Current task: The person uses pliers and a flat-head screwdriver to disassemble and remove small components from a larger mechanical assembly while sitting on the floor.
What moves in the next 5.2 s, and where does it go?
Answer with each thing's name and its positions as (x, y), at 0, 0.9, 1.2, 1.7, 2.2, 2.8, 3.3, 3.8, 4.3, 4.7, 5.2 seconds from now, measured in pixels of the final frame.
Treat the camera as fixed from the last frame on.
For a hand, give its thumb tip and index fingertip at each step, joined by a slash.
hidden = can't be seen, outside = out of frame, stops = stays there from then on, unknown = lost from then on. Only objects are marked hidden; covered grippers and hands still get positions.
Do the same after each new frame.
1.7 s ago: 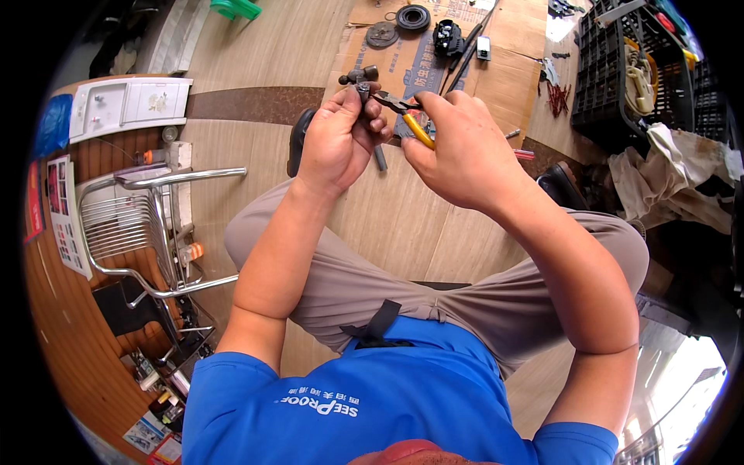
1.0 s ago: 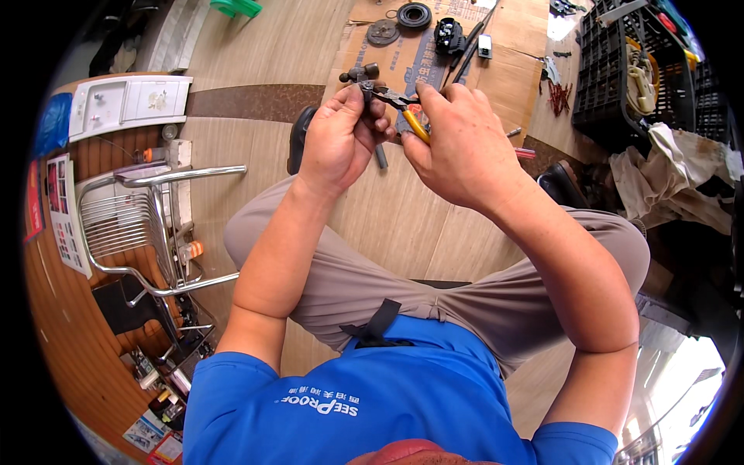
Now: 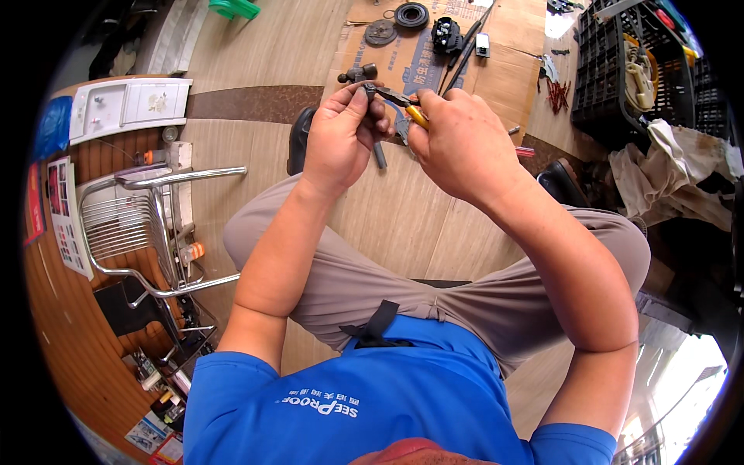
yellow-handled pliers: (406, 106) (409, 111) (407, 117) (400, 120) (405, 85) (480, 162) (485, 169) stops
small metal motor: (369, 92) (368, 98) (366, 100) (363, 96) (341, 79) hidden hidden (299, 104) (339, 142) (372, 135) (382, 131)
green-handled flat-head screwdriver: hidden hidden hidden hidden (457, 187) (457, 187) (430, 163) (387, 129) (388, 176) (399, 146) (457, 82)
left hand: (361, 90)/(376, 87) (365, 97)/(379, 91) (365, 101)/(378, 95) (363, 98)/(375, 94) (331, 85)/(349, 81) (251, 64)/(274, 58) (276, 67)/(302, 57) (286, 104)/(314, 92) (326, 145)/(353, 139) (358, 136)/(388, 131) (379, 135)/(386, 131)
right hand: (418, 127)/(435, 117) (423, 130)/(436, 111) (419, 139)/(433, 121) (413, 133)/(430, 126) (422, 86)/(428, 94) (493, 167)/(497, 165) (461, 187)/(463, 184) (399, 138)/(400, 134) (408, 197)/(402, 174) (430, 183)/(414, 151) (469, 103)/(472, 100)

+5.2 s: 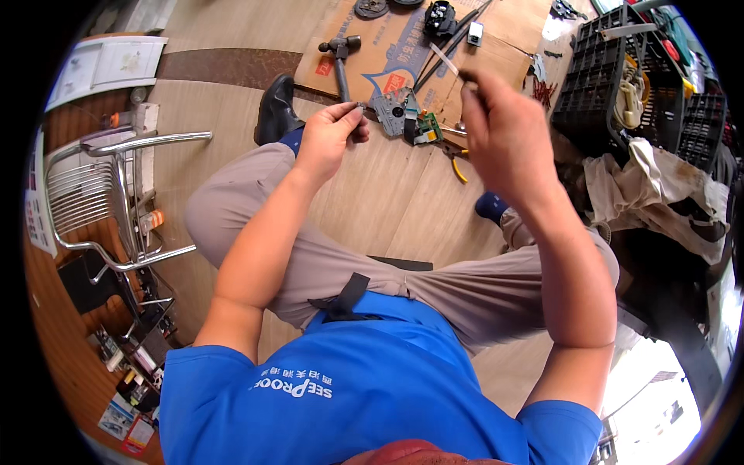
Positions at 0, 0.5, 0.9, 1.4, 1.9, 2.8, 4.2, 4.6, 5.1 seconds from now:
small metal motor: (362, 107) hidden hidden hidden hidden (369, 150) (376, 153) (380, 154) (383, 153)
green-handled flat-head screwdriver: (458, 72) (536, 91) (526, 58) hidden hidden hidden (392, 159) stops
ball-peen hammer: (341, 72) (342, 73) (341, 72) (353, 103) (380, 163) (397, 174) (428, 186) stops
left hand: (358, 110)/(366, 107) (355, 120)/(353, 120) (366, 114)/(362, 115) (383, 142)/(380, 142) (419, 190)/(415, 188) (380, 152)/(379, 152) (375, 152)/(371, 151) (378, 153)/(374, 153) (381, 153)/(378, 150)
right hand: (466, 94)/(468, 91) (514, 60)/(505, 47) (537, 72)/(530, 63) (530, 75)/(527, 61) (542, 104)/(536, 82) (406, 178)/(408, 175) (391, 163)/(388, 158) stops

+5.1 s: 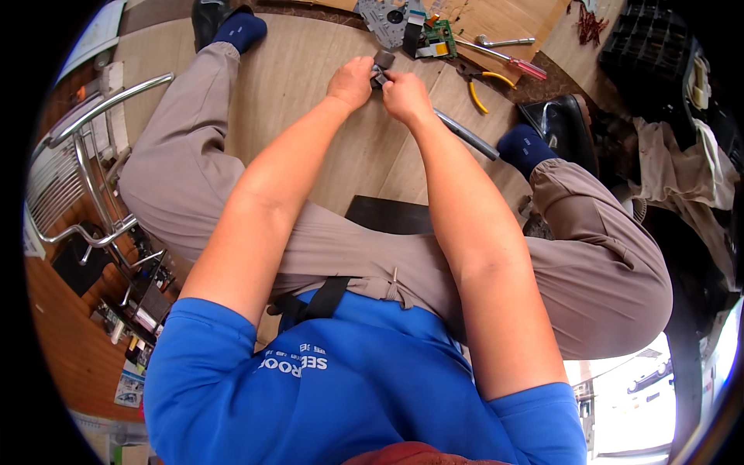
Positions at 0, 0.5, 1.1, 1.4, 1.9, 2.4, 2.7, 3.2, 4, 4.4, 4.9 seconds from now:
small metal motor: (375, 72) (379, 77) (381, 79) (382, 81) (386, 78) (384, 78) (385, 76) (387, 76) (390, 74) (365, 9) (305, 11)
green-handled flat-head screwdriver: (386, 76) (388, 76) (391, 76) (392, 77) (395, 77) (398, 77) (404, 81) (400, 82) (398, 74) (442, 70) (471, 46)
left hand: (373, 71)/(368, 68) (375, 76)/(373, 73) (381, 76)/(374, 76) (380, 78)/(376, 77) (383, 80)/(379, 79) (385, 78)/(379, 76) (386, 76)/(383, 72) (388, 76)/(383, 72) (388, 74)/(385, 72) (377, 13)/(380, 12) (301, 27)/outside
right hand: (389, 82)/(383, 75) (386, 84)/(382, 81) (383, 88)/(385, 87) (393, 82)/(385, 78) (391, 92)/(391, 84) (401, 83)/(398, 77) (405, 89)/(402, 79) (402, 89)/(398, 81) (397, 82)/(398, 81) (444, 81)/(449, 71) (466, 57)/(480, 49)

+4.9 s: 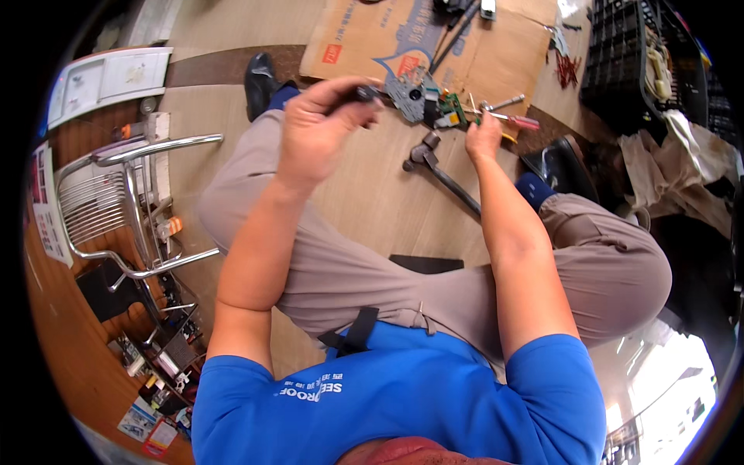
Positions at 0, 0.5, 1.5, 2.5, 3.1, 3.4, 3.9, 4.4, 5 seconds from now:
yellow-handled pliers: (506, 135) (506, 135) (506, 135) (452, 81) (451, 116) (433, 77) (479, 126) (483, 118) (419, 70)
small metal motor: (365, 93) (356, 87) (347, 75) (367, 75) (402, 100) (336, 154) (363, 63) (349, 83) (395, 79)
ball-peen hammer: (443, 177) (439, 174) (403, 146) stops
left hand: (363, 103)/(370, 82) (362, 97)/(366, 78) (338, 84)/(359, 72) (373, 86)/(367, 74) (406, 119)/(404, 98) (343, 168)/(347, 158) (342, 62)/(377, 68) (337, 83)/(358, 83) (375, 78)/(399, 81)
right hand: (473, 122)/(482, 113) (448, 189)/(457, 184) (449, 129)/(455, 127) (442, 86)/(444, 82) (444, 88)/(427, 90) (447, 41)/(391, 43) (451, 108)/(449, 111) (453, 126)/(459, 123) (408, 98)/(419, 63)

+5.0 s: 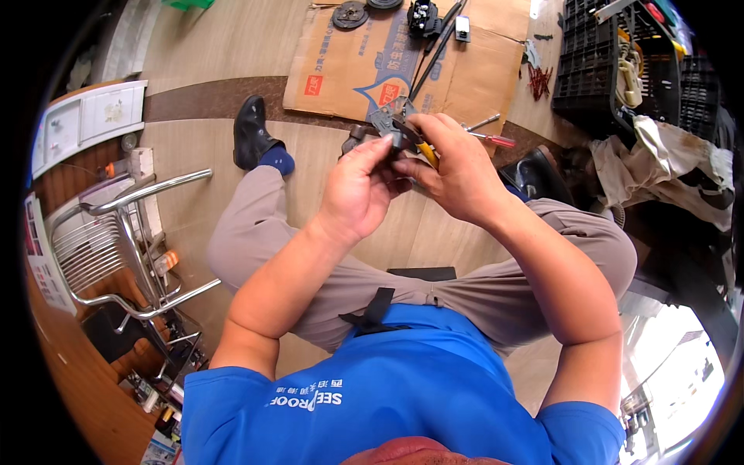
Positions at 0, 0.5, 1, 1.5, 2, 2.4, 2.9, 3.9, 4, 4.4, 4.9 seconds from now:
yellow-handled pliers: (422, 146) (433, 154) (430, 152) (417, 162) (429, 143) (407, 150) (419, 152) stops
small metal motor: (394, 139) (408, 144) (406, 144) (401, 149) (380, 130) (361, 120) (375, 121) (380, 127) (381, 125) (378, 125) (370, 127)
left hand: (376, 139)/(398, 141) (394, 144)/(413, 143) (391, 145)/(411, 138) (402, 153)/(410, 135) (382, 140)/(384, 121) (346, 119)/(377, 105) (361, 126)/(386, 109) (380, 139)/(386, 116) (383, 140)/(388, 119) (384, 136)/(387, 124) (380, 137)/(375, 122)
right hand: (408, 160)/(416, 125) (413, 166)/(419, 130) (409, 168)/(414, 133) (412, 164)/(409, 130) (415, 152)/(427, 116) (409, 173)/(408, 143) (426, 173)/(434, 122) (428, 179)/(437, 123) (426, 175)/(436, 126) (430, 179)/(427, 142) (439, 180)/(432, 130)

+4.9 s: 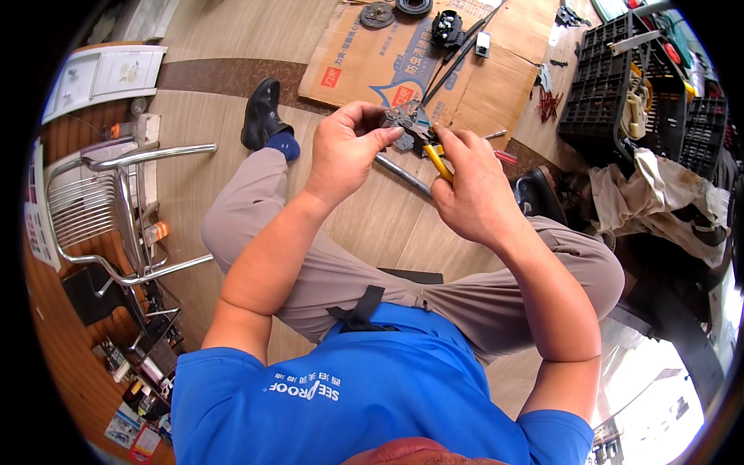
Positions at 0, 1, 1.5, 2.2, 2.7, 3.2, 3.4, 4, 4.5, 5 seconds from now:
yellow-handled pliers: (428, 146) (422, 145) (419, 146) (414, 147) (414, 143) (419, 129) (420, 132) (421, 128) (422, 130) hidden
small metal motor: (387, 119) (385, 120) (384, 123) (377, 127) (377, 122) (383, 104) stops
left hand: (395, 130)/(392, 116) (392, 129)/(389, 119) (391, 131)/(385, 124) (379, 132)/(381, 125) (380, 124)/(380, 119) (384, 113)/(387, 106) (370, 105)/(383, 101) (370, 107)/(391, 107) (379, 112)/(393, 105) (377, 107)/(394, 101)
right hand: (445, 178)/(444, 131) (438, 179)/(439, 129) (436, 174)/(435, 129) (435, 167)/(429, 143) (434, 162)/(429, 144) (443, 154)/(433, 115) (442, 158)/(430, 116) (441, 155)/(444, 113) (444, 160)/(448, 110) unknown

